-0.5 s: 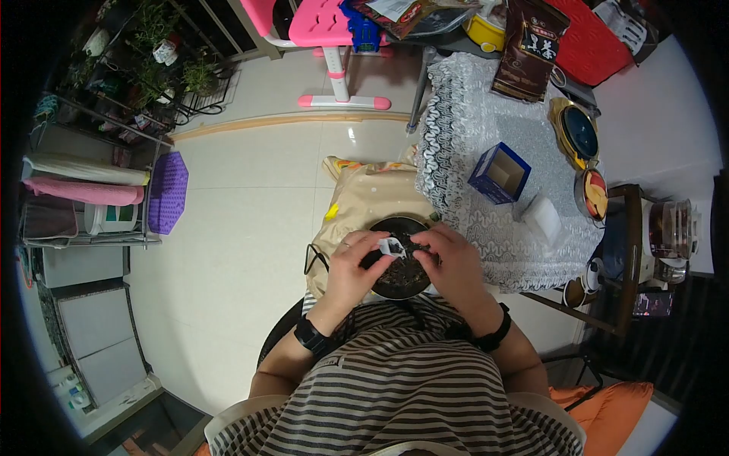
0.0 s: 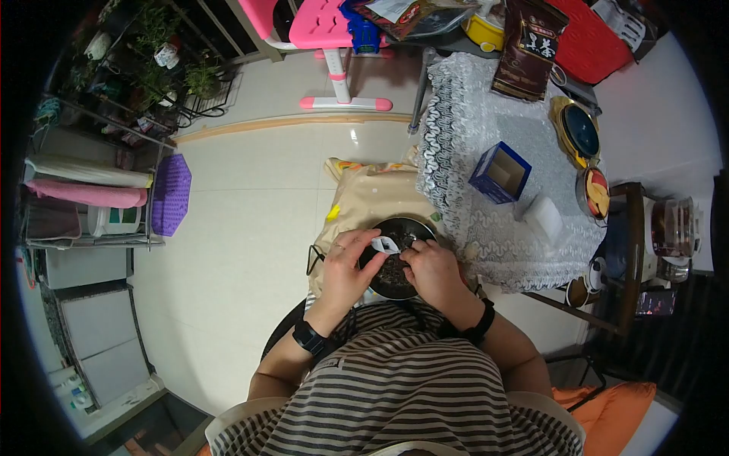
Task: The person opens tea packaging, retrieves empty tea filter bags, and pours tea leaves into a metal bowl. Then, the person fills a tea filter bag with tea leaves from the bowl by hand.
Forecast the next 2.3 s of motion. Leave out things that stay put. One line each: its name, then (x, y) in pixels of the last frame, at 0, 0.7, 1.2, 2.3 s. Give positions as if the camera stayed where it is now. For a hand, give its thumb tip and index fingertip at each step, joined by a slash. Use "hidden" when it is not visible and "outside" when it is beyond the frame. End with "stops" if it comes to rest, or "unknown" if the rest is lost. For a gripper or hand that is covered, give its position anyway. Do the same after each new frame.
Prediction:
left hand: (383, 255)/(377, 234) (394, 258)/(390, 236) (397, 259)/(394, 240) (388, 266)/(388, 255)
right hand: (410, 270)/(406, 259) (409, 255)/(410, 248) (413, 247)/(408, 236) (407, 264)/(401, 259)

